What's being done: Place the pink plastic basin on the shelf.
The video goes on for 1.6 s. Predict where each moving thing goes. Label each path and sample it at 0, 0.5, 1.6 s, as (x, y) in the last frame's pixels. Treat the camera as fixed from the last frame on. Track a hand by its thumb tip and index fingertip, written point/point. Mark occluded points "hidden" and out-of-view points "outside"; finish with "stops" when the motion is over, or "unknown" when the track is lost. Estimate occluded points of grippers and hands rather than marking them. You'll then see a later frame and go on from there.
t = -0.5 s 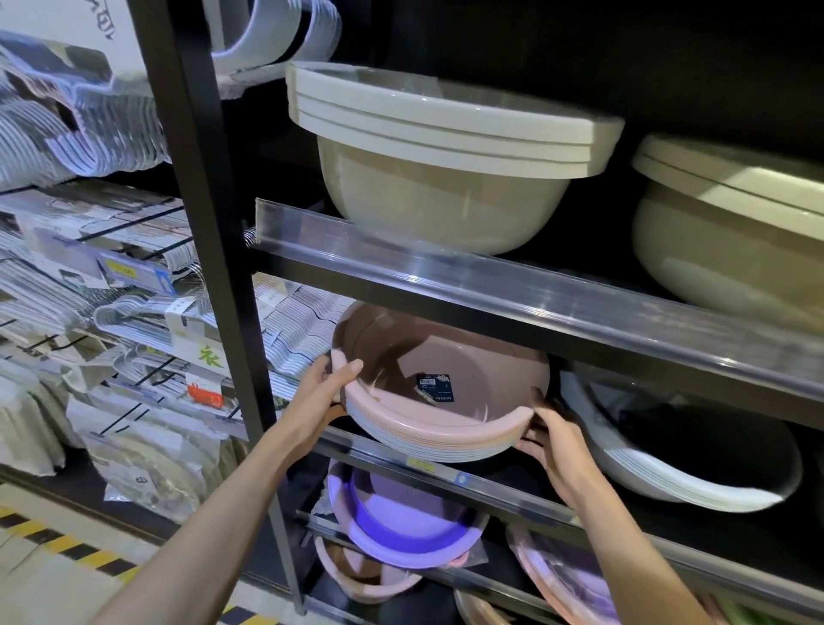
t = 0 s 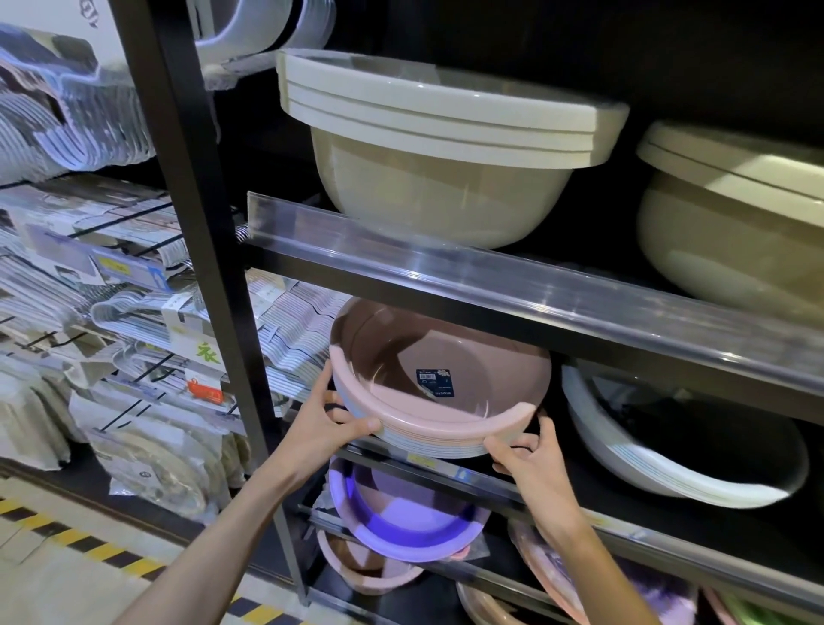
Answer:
stack of pink-topped plastic basins: (440, 380) (446, 365) (443, 363)
left hand: (379, 426)/(338, 355) (393, 395)/(359, 359) (376, 374)/(362, 365)
right hand: (483, 439)/(531, 403) (488, 409)/(507, 394) (465, 407)/(498, 416)

